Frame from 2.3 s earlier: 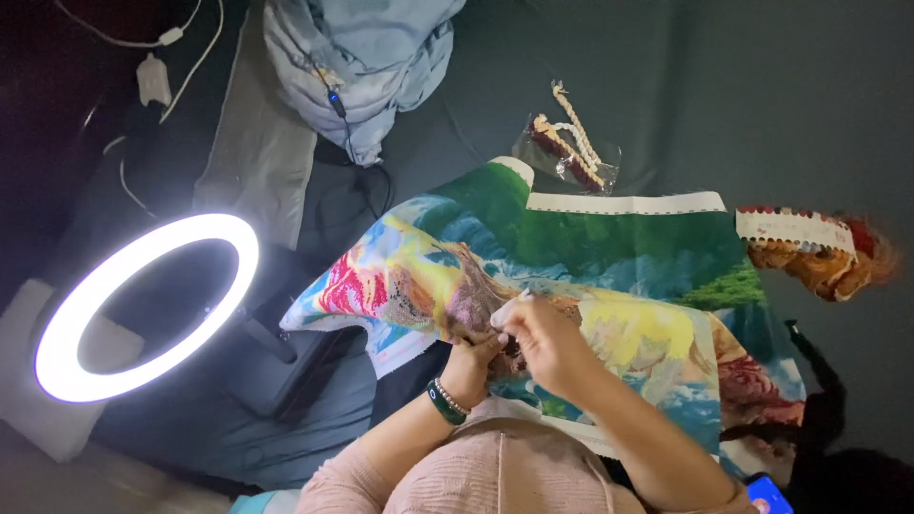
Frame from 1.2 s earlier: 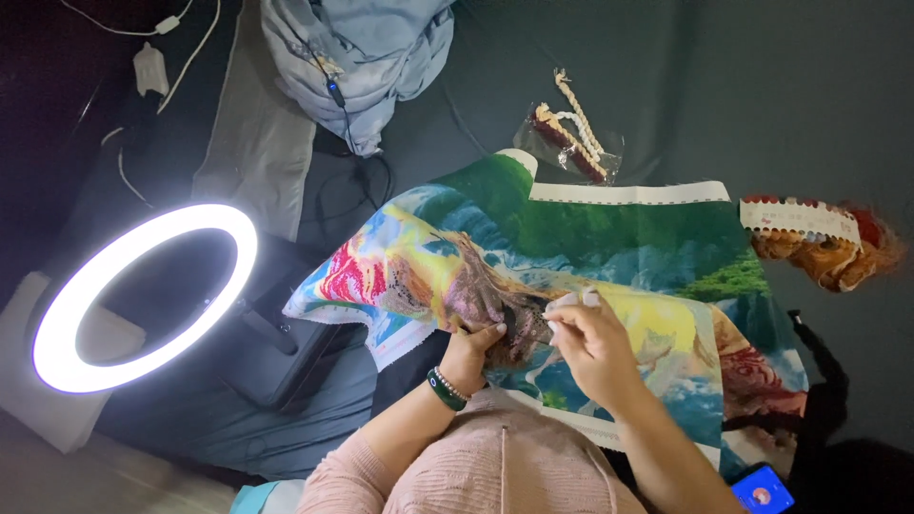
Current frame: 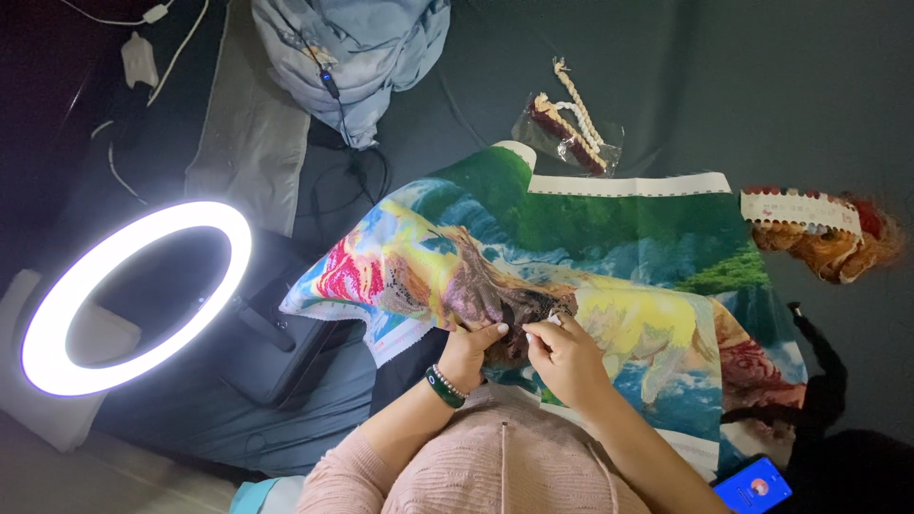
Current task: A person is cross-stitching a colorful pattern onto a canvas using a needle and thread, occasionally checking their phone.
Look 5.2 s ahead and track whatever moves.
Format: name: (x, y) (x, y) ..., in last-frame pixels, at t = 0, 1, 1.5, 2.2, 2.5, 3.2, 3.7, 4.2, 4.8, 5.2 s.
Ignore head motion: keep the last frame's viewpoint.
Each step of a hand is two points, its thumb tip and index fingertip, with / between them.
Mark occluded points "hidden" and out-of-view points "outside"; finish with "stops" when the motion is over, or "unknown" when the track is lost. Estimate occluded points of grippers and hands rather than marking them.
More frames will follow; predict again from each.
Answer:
needle with dark thread: (520, 327) (518, 328) (518, 327) (504, 318) (497, 314) (634, 298) (532, 326) (521, 330) stops
left hand: (524, 323)/(498, 323) (511, 323)/(494, 292) (518, 324)/(503, 319) (521, 331)/(508, 300) (520, 331)/(508, 304) (500, 318)/(489, 302) (514, 317)/(498, 299) (514, 313)/(479, 321) (527, 319)/(493, 321) (520, 321)/(497, 316)
right hand: (536, 336)/(525, 333) (532, 329)/(524, 326) (529, 325)/(521, 326) (523, 320)/(513, 316) (507, 307)/(502, 306) (700, 358)/(705, 352) (547, 322)/(536, 314) (532, 333)/(526, 334) stops

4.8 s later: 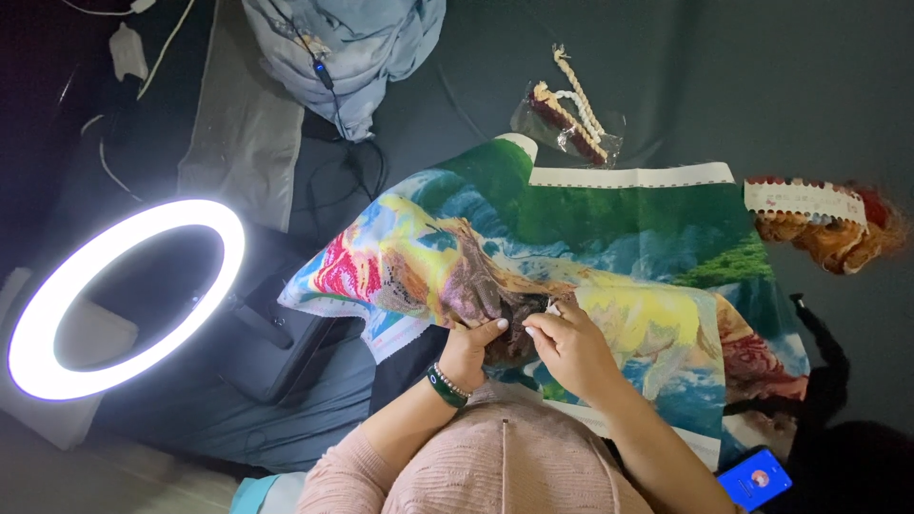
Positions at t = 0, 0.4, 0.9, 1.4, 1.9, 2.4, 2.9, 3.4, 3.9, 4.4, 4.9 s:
colorful printed cross-stitch canvas: (550, 276) (549, 276) (549, 276) (551, 277) (552, 276) (549, 275) (549, 276) (549, 276) (545, 278) (551, 276) (508, 265)
needle with dark thread: (520, 326) (519, 326) (519, 326) (520, 325) (520, 325) (521, 324) (517, 319) (497, 316) (552, 297) (667, 333) (575, 411)
left hand: (526, 315)/(492, 318) (520, 317)/(496, 312) (516, 316)/(498, 292) (514, 313)/(497, 297) (516, 318)/(501, 295) (516, 313)/(495, 297) (517, 320)/(497, 293) (522, 323)/(506, 293) (523, 314)/(498, 324) (508, 312)/(509, 300) (457, 333)/(462, 304)
right hand: (532, 325)/(527, 324) (533, 330)/(526, 326) (532, 330)/(526, 328) (538, 330)/(528, 331) (536, 328)/(527, 330) (535, 324)/(524, 322) (531, 320)/(524, 318) (514, 320)/(505, 315) (607, 307)/(604, 305) (769, 383)/(774, 383) (603, 396)/(601, 399)

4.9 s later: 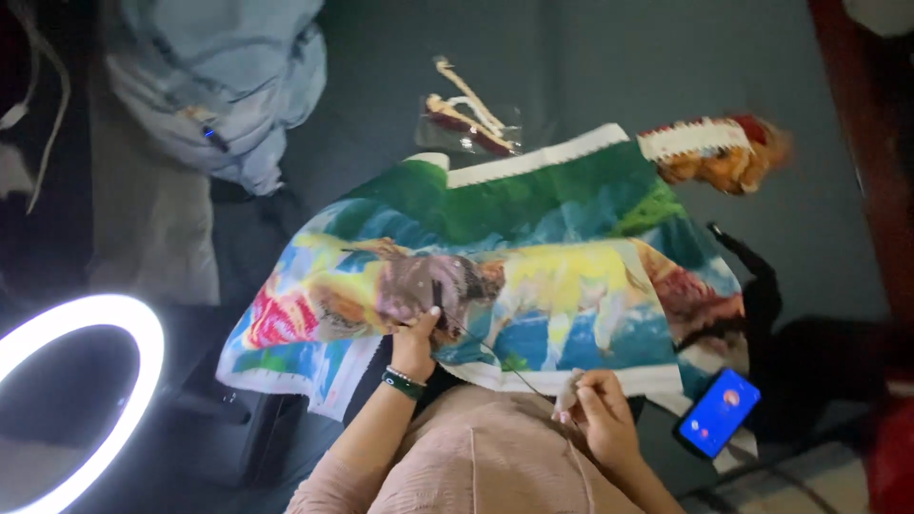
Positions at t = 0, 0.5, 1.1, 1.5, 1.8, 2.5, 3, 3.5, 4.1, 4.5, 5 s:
colorful printed cross-stitch canvas: (483, 264) (385, 259) (517, 262) (551, 270) (544, 272) (527, 264) (525, 266) (525, 279) stops
needle with dark thread: (556, 404) (483, 335) (573, 338) (601, 369) (620, 369) (713, 392) (728, 399) (535, 341) (528, 340) stops
left hand: (436, 336)/(438, 307) (353, 326)/(351, 343) (450, 320)/(453, 311) (508, 310)/(518, 290) (501, 293)/(489, 271) (488, 349)/(495, 304) (477, 348)/(502, 307) (511, 333)/(499, 310) (514, 338)/(504, 332) stops
right hand: (582, 386)/(581, 390) (495, 331)/(493, 324) (583, 337)/(583, 334) (614, 367)/(605, 368) (635, 362)/(634, 360) (778, 417)/(793, 410) (809, 463)/(814, 453) (546, 349)/(543, 335) (542, 351)/(534, 336) stops

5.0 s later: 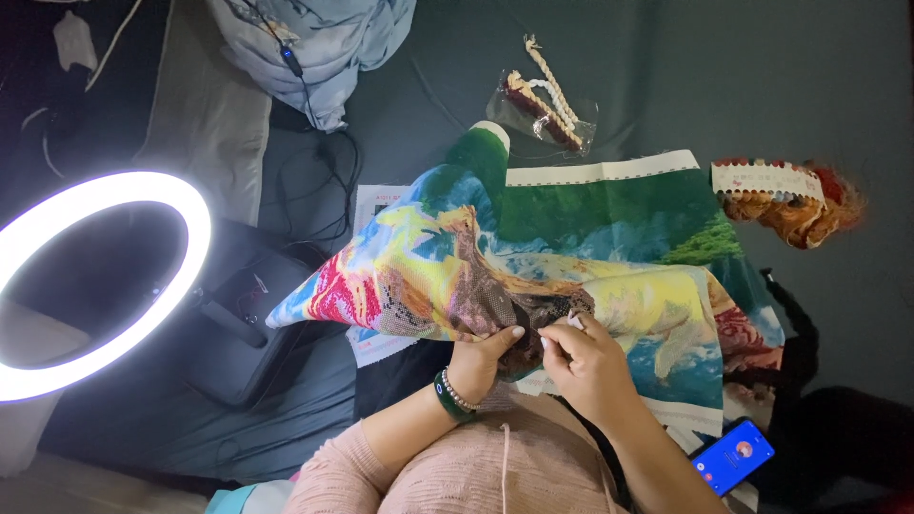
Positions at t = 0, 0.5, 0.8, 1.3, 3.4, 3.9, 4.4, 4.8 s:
needle with dark thread: (534, 330) (533, 330) (534, 330) (537, 331) (799, 371) (539, 324) (536, 329) (533, 329)
left hand: (518, 330)/(510, 324) (519, 327)/(509, 306) (519, 327)/(508, 322) (530, 327)/(515, 300) (500, 339)/(516, 317) (510, 315)/(497, 292) (517, 328)/(505, 306) (515, 333)/(503, 309)
right hand: (550, 340)/(541, 333) (549, 340)/(540, 333) (547, 338)/(542, 332) (548, 327)/(540, 329) (868, 489)/(899, 473) (557, 329)/(546, 320) (550, 335)/(543, 322) (549, 337)/(541, 329)

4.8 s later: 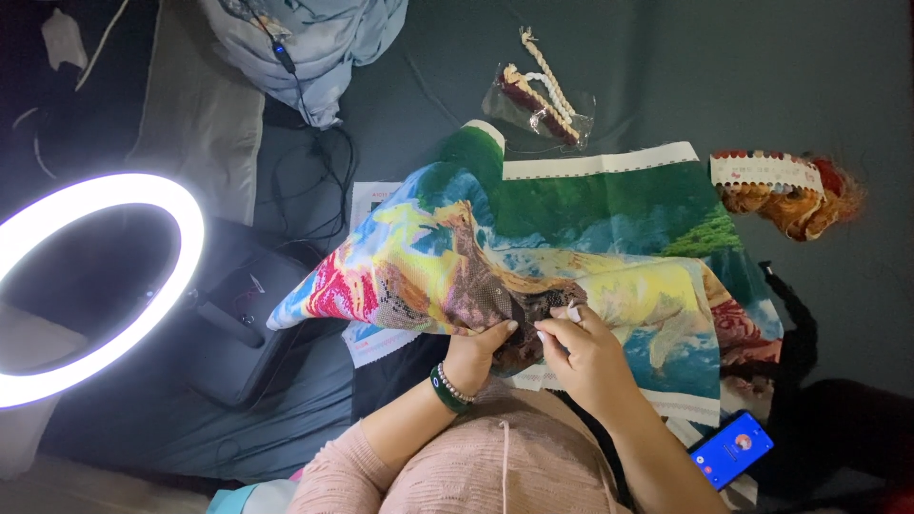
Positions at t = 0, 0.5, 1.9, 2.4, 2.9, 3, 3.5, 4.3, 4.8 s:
needle with dark thread: (531, 327) (532, 327) (522, 324) (533, 318) (511, 324) (505, 321) (679, 329) (602, 319) (599, 319)
left hand: (513, 330)/(502, 307) (518, 326)/(504, 307) (536, 314)/(507, 292) (519, 326)/(515, 292) (516, 326)/(514, 293) (516, 325)/(515, 297) (512, 320)/(503, 289) (489, 303)/(484, 299) (493, 307)/(465, 321)
right hand: (547, 334)/(539, 326) (548, 332)/(540, 327) (532, 322)/(546, 314) (542, 323)/(545, 317) (525, 329)/(519, 325) (520, 326)/(512, 321) (753, 413)/(788, 414) (615, 317)/(610, 319) (606, 320)/(607, 320)

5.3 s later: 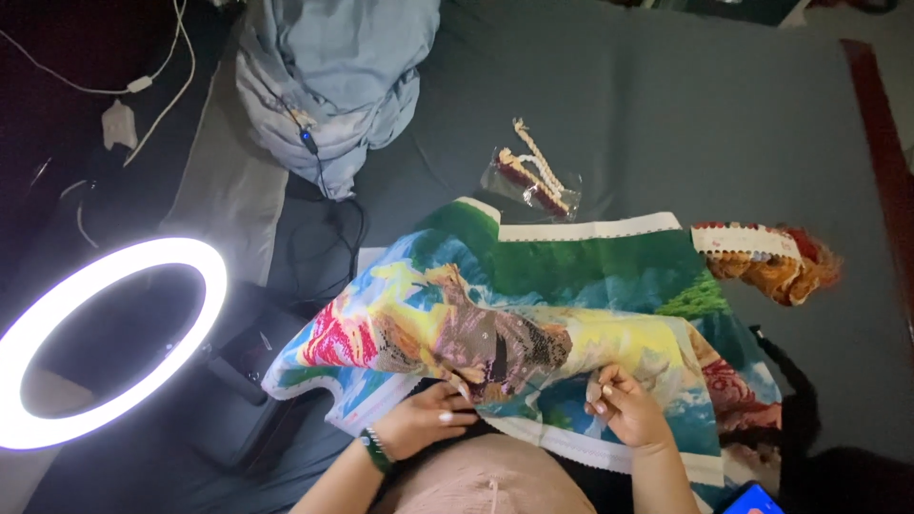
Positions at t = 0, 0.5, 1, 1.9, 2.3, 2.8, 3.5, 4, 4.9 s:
left hand: (454, 414)/(470, 386) (392, 393)/(436, 378) (388, 393)/(435, 379) (390, 388)/(434, 378) (391, 391)/(434, 379) (390, 392)/(435, 379) (489, 346)/(469, 329) (498, 356)/(499, 336) (494, 381)/(519, 356)

